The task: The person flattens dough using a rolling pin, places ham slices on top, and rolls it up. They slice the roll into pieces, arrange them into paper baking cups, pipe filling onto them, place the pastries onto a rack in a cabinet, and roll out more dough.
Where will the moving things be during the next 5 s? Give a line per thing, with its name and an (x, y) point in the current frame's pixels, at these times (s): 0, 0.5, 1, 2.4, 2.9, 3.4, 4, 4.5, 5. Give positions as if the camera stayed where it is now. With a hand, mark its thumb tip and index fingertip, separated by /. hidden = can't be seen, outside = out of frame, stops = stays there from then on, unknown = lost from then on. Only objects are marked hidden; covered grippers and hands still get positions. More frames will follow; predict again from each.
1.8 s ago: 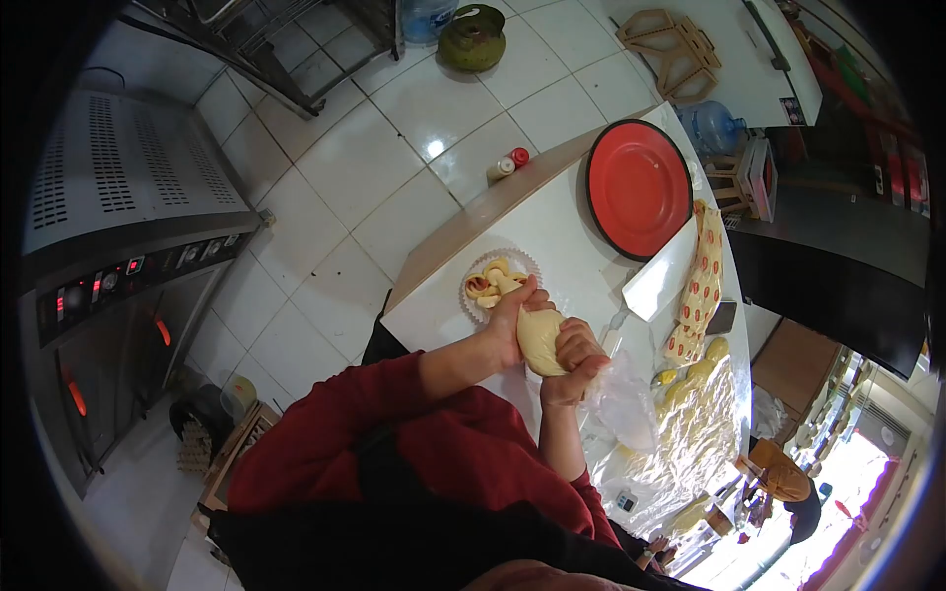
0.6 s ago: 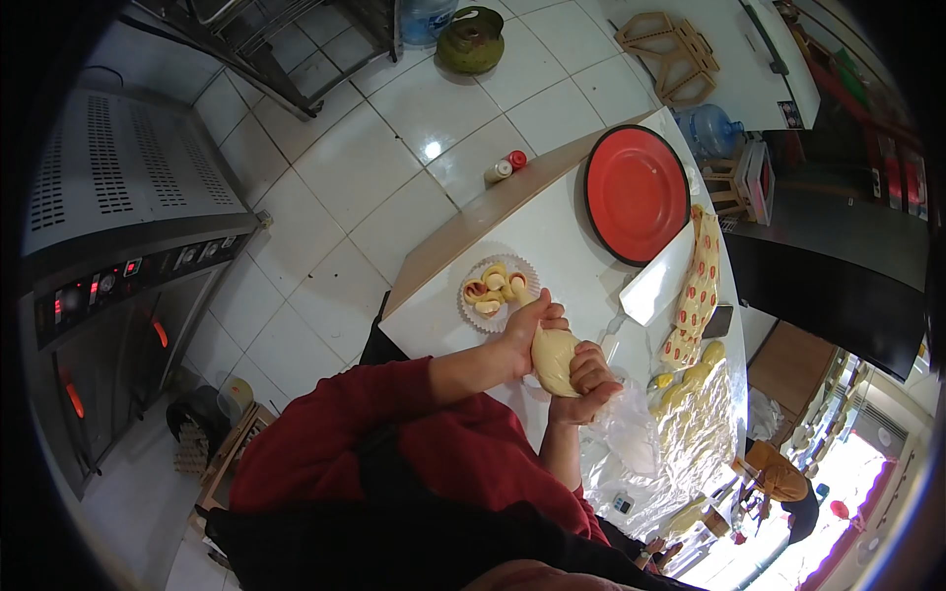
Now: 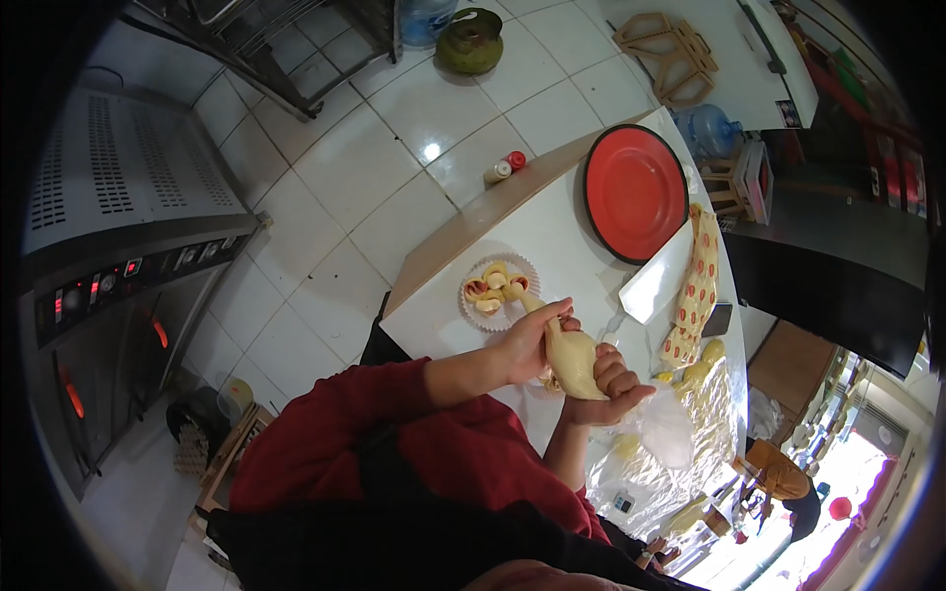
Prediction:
piping bag of pale yellow filling: (573, 359) (602, 327) (591, 318) (576, 336) (616, 342) (616, 360) (530, 358) (512, 352) (514, 354)
paper baking cup of pastry slices: (497, 290) (498, 294) (504, 297) (514, 296) (513, 298) (515, 296) (498, 290) stops
left hand: (564, 297)/(560, 319) (486, 267)/(519, 260) (507, 282)/(533, 283) (521, 315)/(519, 296) (522, 316)/(536, 289) (528, 324)/(531, 296) (540, 328)/(547, 330) (518, 313)/(530, 320) (518, 307)/(529, 320)
right hand: (657, 389)/(611, 399) (687, 325)/(648, 346) (674, 303)/(637, 330) (642, 369)/(601, 368) (697, 368)/(658, 375) (697, 385)/(659, 393) (603, 390)/(563, 388) (554, 360)/(535, 372) (547, 362)/(533, 373)

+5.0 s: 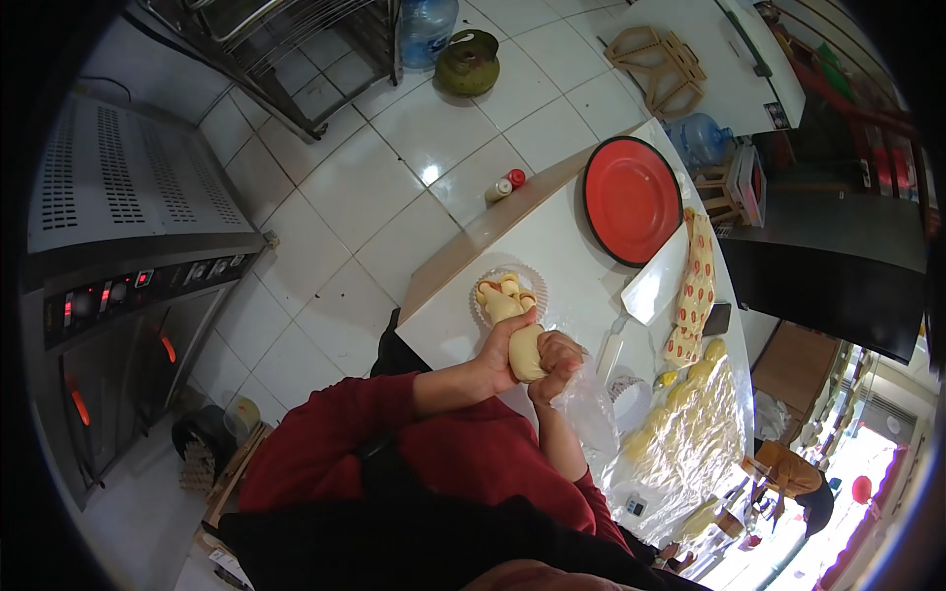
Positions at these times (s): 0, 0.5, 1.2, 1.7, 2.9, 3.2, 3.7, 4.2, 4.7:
piping bag of pale yellow filling: (526, 352) (533, 354) (617, 321) stops
paper baking cup of pastry slices: (507, 294) (507, 294) (510, 298) (493, 312) hidden hidden hidden hidden hidden
left hand: (528, 309)/(538, 321) (542, 315)/(549, 327) (505, 265)/(501, 261) (469, 280)/(464, 282) (120, 170)/(127, 165) (113, 109)/(119, 104) (119, 96)/(127, 92) (164, 150)/(176, 150) (266, 212)/(282, 209)
right hand: (559, 353)/(545, 368) (563, 360)/(551, 376) (661, 349)/(638, 330) (509, 333)/(537, 308) unknown

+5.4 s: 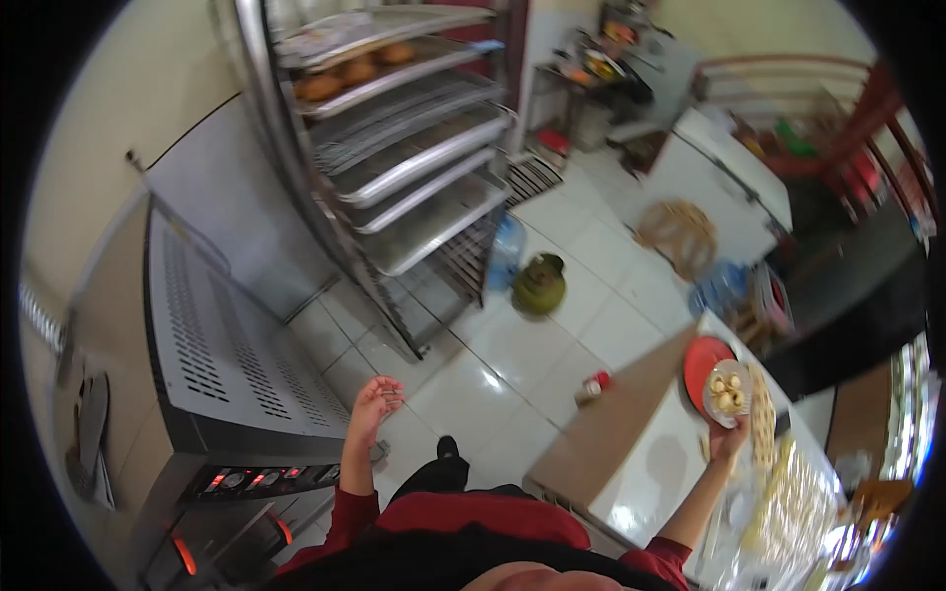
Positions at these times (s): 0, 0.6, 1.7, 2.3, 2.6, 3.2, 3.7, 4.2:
paper baking cup of pastry slices: (727, 393) (423, 8) (313, 38) (314, 38) (314, 38) hidden hidden hidden
white rolling pin: (718, 515) (718, 515) (718, 515) (718, 515) (718, 515) (718, 515) (723, 539) (706, 449)
left hand: (385, 402)/(394, 383) (302, 351)/(300, 336) (300, 306)/(290, 293) (301, 297)/(297, 282) (339, 303)/(346, 290) (530, 415)/(550, 410) (727, 543)/(745, 540) (718, 477)/(710, 477)
right hand: (739, 413)/(736, 388) outside/(421, 4) (332, 36)/(318, 17) (344, 13)/outside (424, 112)/(418, 84) (689, 535)/(715, 533) (724, 571)/(728, 568) (759, 578)/(777, 580)

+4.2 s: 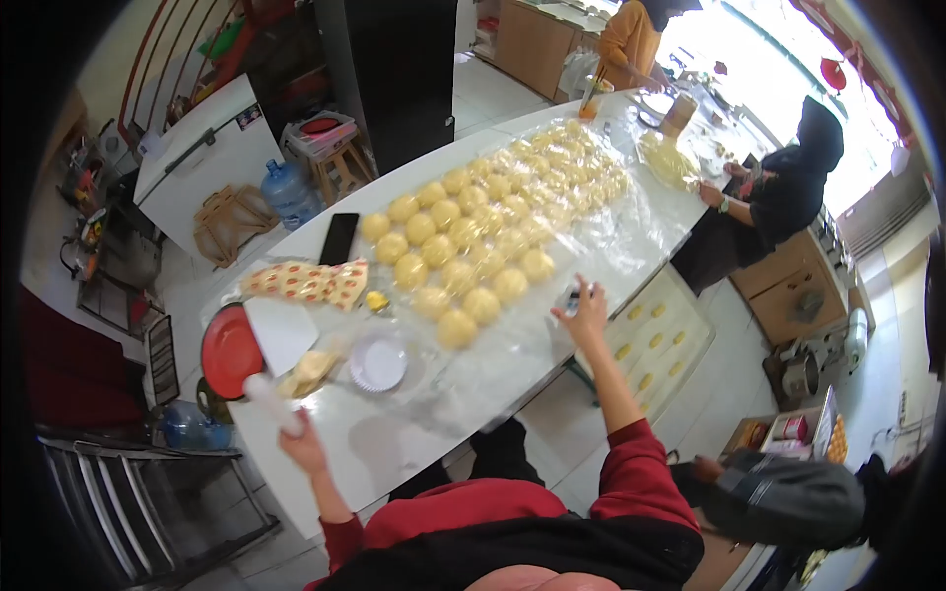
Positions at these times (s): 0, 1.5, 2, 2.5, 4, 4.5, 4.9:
white rolling pin: (275, 405) (246, 406) (246, 479) (264, 486) (225, 589) (216, 559) (212, 540)
small digital timer: (572, 301) (444, 157) stops
piece of yellow dough: (537, 266) (537, 266) (537, 266) (531, 266) (343, 401) stops
left hand: (298, 410)/(298, 416) (273, 380)/(288, 394) (249, 450)/(267, 459) (271, 457)/(288, 466) (232, 574)/(244, 578) (224, 543)/(237, 549) (224, 526)/(237, 533)
right hand: (556, 310)/(580, 279) (591, 297)/(633, 292) (601, 271)/(590, 267) (528, 279)/(530, 253) (343, 437)/(315, 390) (369, 303)/(369, 292) (369, 300)/(369, 297)

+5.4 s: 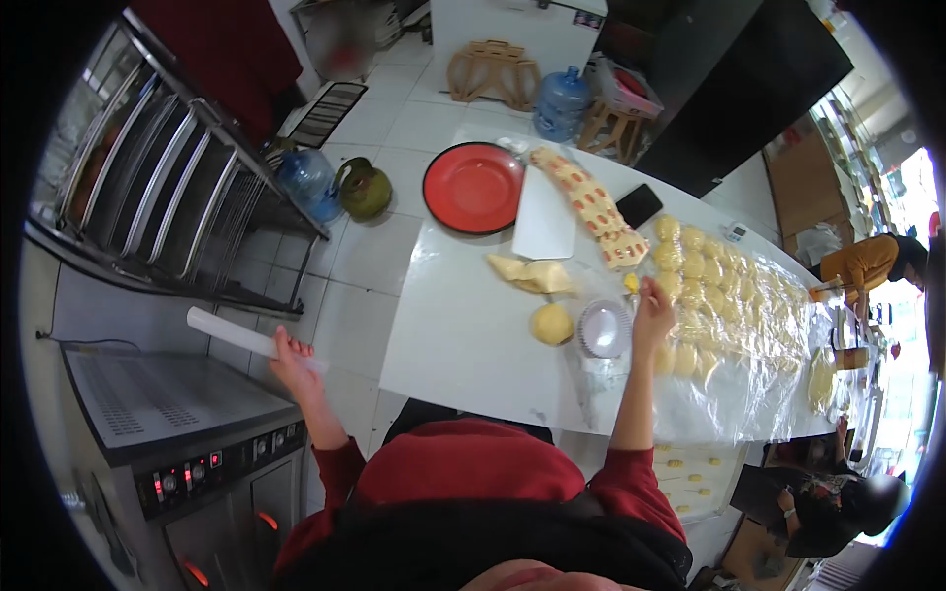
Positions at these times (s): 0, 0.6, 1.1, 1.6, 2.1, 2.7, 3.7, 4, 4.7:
piping bag of pale yellow filling: (535, 275) (535, 275) (535, 275) (535, 275) (535, 275) (530, 274) (558, 268) stops
white rolling pin: (254, 341) (256, 354) (289, 319) (486, 371) (347, 287) (368, 291) (469, 313) (469, 271) (462, 328)
piece of yellow dough: (551, 324) (551, 324) (551, 324) (551, 324) (548, 321) (452, 348) (459, 322) stops
left hand: (278, 327)/(286, 341) (278, 343)/(283, 355) (317, 334)/(311, 319) (449, 406)/(453, 386) (356, 332)/(349, 331) (369, 332)/(361, 333) (445, 281)/(439, 245) (441, 243)/(437, 243) (446, 289)/(438, 261)
right hand: (643, 288)/(643, 280) (468, 335)/(482, 299) (446, 319)/(460, 287) (569, 316)/(555, 325) (537, 329)/(542, 312) (534, 291)/(534, 261) (497, 280)/(519, 254) (498, 254)/(508, 248) (481, 309)/(496, 280)

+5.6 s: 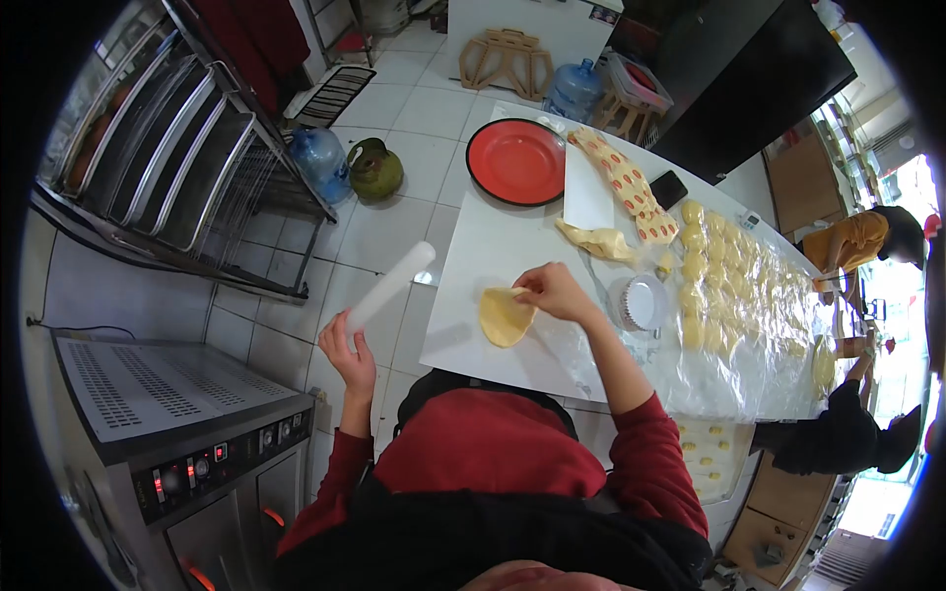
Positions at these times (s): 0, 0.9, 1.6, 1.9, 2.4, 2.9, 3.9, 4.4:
white rolling pin: (384, 291) (513, 309) (518, 282) (514, 306) (499, 377) (341, 268) (608, 283) (526, 356)
clear plastic sheet: (739, 298) (739, 298) (739, 298) (739, 298) (739, 298) (739, 298) (770, 326) (745, 313)
piece of yellow dough: (504, 315) (513, 306) (516, 299) (513, 302) (512, 313) (514, 301) (726, 351) (726, 351)
left hand: (359, 328)/(347, 311) (484, 310)/(490, 277) (494, 261)/(482, 272) (498, 262)/(495, 240) (462, 371)/(475, 356) (346, 303)/(330, 290) (625, 334)/(601, 313) (562, 378)/(525, 362)
right hand: (524, 297)/(519, 288) (537, 322)/(551, 293) (545, 269)/(556, 288) (539, 276)/(555, 255) (540, 372)/(540, 345) (475, 360)/(495, 323) (779, 357)/(777, 338) (732, 366)/(743, 354)

